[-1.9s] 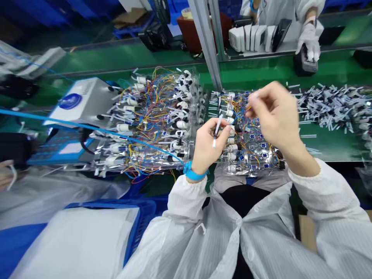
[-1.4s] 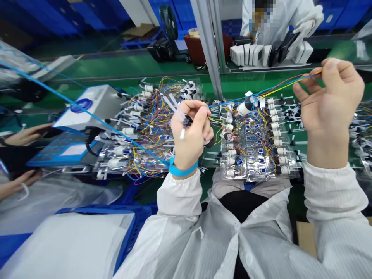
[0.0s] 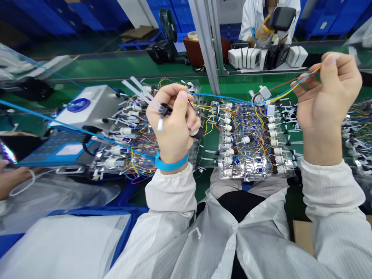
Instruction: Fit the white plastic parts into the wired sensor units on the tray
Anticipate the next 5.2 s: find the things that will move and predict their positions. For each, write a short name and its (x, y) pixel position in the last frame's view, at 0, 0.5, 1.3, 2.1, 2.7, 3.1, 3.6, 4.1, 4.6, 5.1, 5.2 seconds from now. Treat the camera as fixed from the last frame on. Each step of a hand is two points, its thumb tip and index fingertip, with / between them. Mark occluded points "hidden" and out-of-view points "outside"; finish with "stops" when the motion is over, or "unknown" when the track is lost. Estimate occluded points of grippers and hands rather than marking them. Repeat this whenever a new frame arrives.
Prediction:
white cylindrical sensor unit with coloured wires: (198, 133) (193, 134) (208, 152) hidden hidden hidden hidden hidden hidden hidden hidden
white cylindrical sensor unit with coloured wires: (259, 100) (247, 90) (253, 139) (250, 152) (250, 153) (251, 154) (243, 153) (241, 154) (243, 155) (243, 151) (243, 151)
black connector with white plastic tubes: (164, 111) (160, 115) (190, 138) (226, 158) (253, 148) (246, 150) (236, 150) (232, 147) stops
left hand: (185, 87)/(182, 94) (186, 94)/(182, 98) (212, 124)/(203, 129) (237, 154)/(237, 149) (248, 146)/(252, 143) (244, 148)/(248, 148) (238, 145)/(241, 145) (238, 146)/(238, 147) (240, 148)/(242, 148) (240, 148)/(244, 145) (241, 148)/(245, 143)
right hand: (329, 56)/(328, 61) (341, 57)/(338, 63) (300, 102)/(301, 106) (278, 132)/(281, 126) (273, 141)/(275, 134) (267, 147)/(264, 146) (252, 144)/(246, 142) (247, 147)/(247, 145) (250, 143)/(250, 142) (253, 141)/(252, 142) (253, 142)/(252, 141)

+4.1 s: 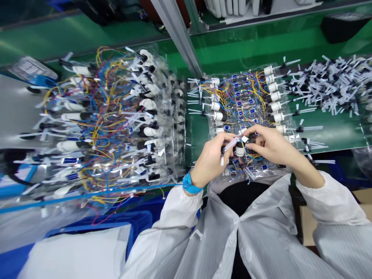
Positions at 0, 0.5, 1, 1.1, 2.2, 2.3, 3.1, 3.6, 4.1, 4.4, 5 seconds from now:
white cylindrical sensor unit with coloured wires: hidden hidden hidden hidden hidden hidden (236, 162) (216, 181) (212, 188) (188, 167) (215, 191)
white cylindrical sensor unit with coloured wires: (239, 151) (242, 153) (241, 148) (241, 148) (241, 148) (241, 148) (241, 148) (241, 148) (241, 148) (244, 143) (240, 143)
black connector with white plastic tubes: (226, 148) (226, 152) (227, 148) (229, 147) (226, 138) (226, 139) (221, 149) (191, 175) (175, 166) (150, 168) (190, 196)
left hand: (234, 145)/(234, 146) (237, 147)/(239, 146) (238, 145)/(241, 141) (239, 145)/(243, 137) (246, 133)/(244, 134) (247, 133)/(245, 136) (248, 141)/(252, 146) (223, 153)/(237, 153) (201, 144)/(216, 146) (161, 129)/(185, 134) (212, 181)/(223, 178)
right hand: (247, 143)/(246, 140) (250, 139)/(249, 136) (254, 136)/(252, 135) (254, 136)/(252, 135) (260, 140)/(264, 136) (255, 143)/(261, 139) (242, 141)/(249, 136) (243, 168)/(232, 151) (234, 146)/(233, 143) (262, 90)/(260, 88) (231, 195)/(219, 162)

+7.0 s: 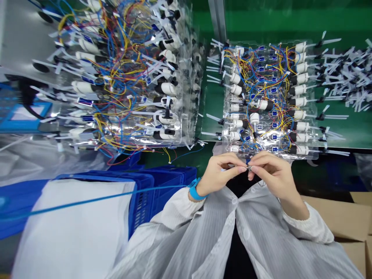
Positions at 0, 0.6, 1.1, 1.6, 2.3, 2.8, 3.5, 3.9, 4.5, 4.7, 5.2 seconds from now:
white cylindrical sensor unit with coloured wires: (244, 168) (248, 166) (250, 169) (251, 174) (249, 180) (234, 157) (232, 148) stops
white cylindrical sensor unit with coloured wires: (254, 120) (254, 120) (254, 120) (254, 120) (254, 120) (254, 120) (254, 120) (254, 120) (272, 109) (274, 114) (272, 115)
white wired sensor unit with tubes attached: (235, 136) (235, 136) (235, 136) (235, 136) (235, 136) (235, 136) (235, 136) (235, 137) (242, 120) (242, 113) (209, 115)
black connector with white plastic tubes: (234, 166) (234, 168) (237, 170) (236, 172) (236, 181) (219, 166) hidden hidden hidden hidden hidden
black connector with white plastic tubes: hidden hidden hidden hidden hidden hidden hidden hidden (233, 104) (224, 75) (91, 82)
left hand: (248, 169)/(246, 170) (250, 166)/(250, 166) (252, 171)/(252, 170) (252, 173)/(253, 173) (254, 188)/(256, 181) (233, 171)/(239, 165) (216, 158)/(219, 157) (223, 138)/(221, 132) (239, 106)/(239, 104) (235, 77)/(236, 72) unknown
right hand: (252, 169)/(250, 168) (254, 169)/(251, 168) (256, 173)/(255, 173) (258, 176)/(256, 177) (259, 186)/(255, 186) (272, 176)/(270, 179) (264, 154)/(264, 156) (272, 146)/(272, 145) (287, 115)/(280, 113) (271, 123)/(268, 115) (267, 139)/(265, 139)

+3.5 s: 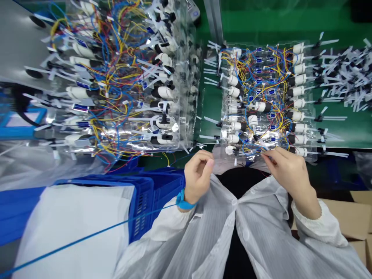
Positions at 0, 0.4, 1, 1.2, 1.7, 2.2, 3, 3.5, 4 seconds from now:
white cylindrical sensor unit with coloured wires: (253, 122) (253, 122) (271, 111) (272, 117) stops
white wired sensor unit with tubes attached: (234, 139) (234, 139) (240, 125) (239, 122) (203, 126) (214, 140) hidden hidden hidden
black connector with white plastic tubes: hidden hidden (231, 109) (219, 84) hidden (134, 100) (255, 149) (254, 146) (235, 133)
left hand: (215, 162)/(217, 160) (221, 141)/(220, 135) (237, 112)/(236, 108) (230, 87)/(232, 79) unknown
right hand: (263, 156)/(263, 158) (271, 149)/(271, 148) (285, 117)/(279, 115) (270, 126)/(266, 119) (266, 142)/(263, 142) (284, 143)/(277, 141) (274, 147)/(274, 148) (268, 145)/(272, 143) (282, 143)/(277, 140)

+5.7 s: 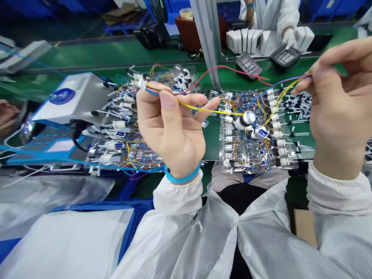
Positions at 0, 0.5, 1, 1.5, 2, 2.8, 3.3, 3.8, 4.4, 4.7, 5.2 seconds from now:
white wired sensor unit with tubes attached: (241, 123) (218, 134) (208, 137) stops
white cylindrical sensor unit with coloured wires: (249, 118) (266, 121) (267, 133) (265, 158) (250, 180) (249, 180) (247, 177) (244, 177) (243, 176) (246, 176) (242, 181)
black connector with white plastic tubes: hidden hidden hidden (254, 155) (234, 181) (235, 182) (235, 176) (234, 176) (234, 176) (235, 177) (233, 186)
left hand: (162, 86)/(173, 89) (175, 67)/(186, 69) (254, 130)/(250, 108) (266, 159)/(268, 161) (239, 171)/(245, 169) (231, 172)/(239, 176) (240, 179)/(242, 176) (238, 178)/(240, 176) (239, 175)/(241, 174) (240, 177)/(241, 175) (240, 184)/(240, 185)
right hand: (320, 58)/(320, 61) (311, 47)/(323, 51) (360, 45)/outside (273, 167)/(270, 153) (254, 177)/(251, 175) (253, 183)/(250, 180) (247, 179)/(246, 174) (244, 177)/(243, 174) (243, 176)/(239, 176) (245, 178)/(245, 178) (239, 191)/(239, 181)

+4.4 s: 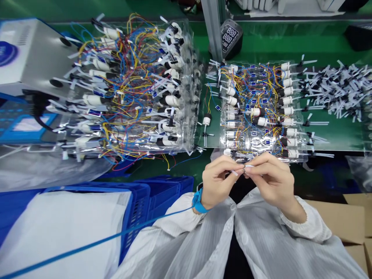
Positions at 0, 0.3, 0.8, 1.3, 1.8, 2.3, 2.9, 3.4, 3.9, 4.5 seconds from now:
white wired sensor unit with tubes attached: (206, 121) (206, 121) (206, 121) (206, 121) (206, 121) (206, 121) (206, 123) (264, 125) (292, 139) (268, 154)
white cylindrical sensor unit with coloured wires: (248, 170) (250, 169) (246, 174) (246, 143) (236, 142) (230, 136) (231, 139) stops
black connector with white plastic tubes: (238, 171) (238, 171) (236, 182) (218, 143) (220, 140) hidden hidden hidden hidden hidden
left hand: (244, 170)/(246, 169) (244, 171)/(246, 170) (244, 181)/(244, 181) (224, 140)/(224, 142) (227, 146)/(229, 132) (210, 149)/(214, 136) (182, 177)/(194, 171) (216, 127)/(211, 113) (213, 118)/(213, 115) (236, 152)/(238, 144)
right hand: (249, 171)/(244, 173) (251, 173)/(251, 174) (242, 186)/(243, 176) (282, 133)/(281, 144) (266, 143)/(268, 147) (229, 139)/(230, 138) (207, 131)/(201, 129) (359, 102)/(318, 104) (328, 121)/(330, 119) (272, 152)/(276, 151)

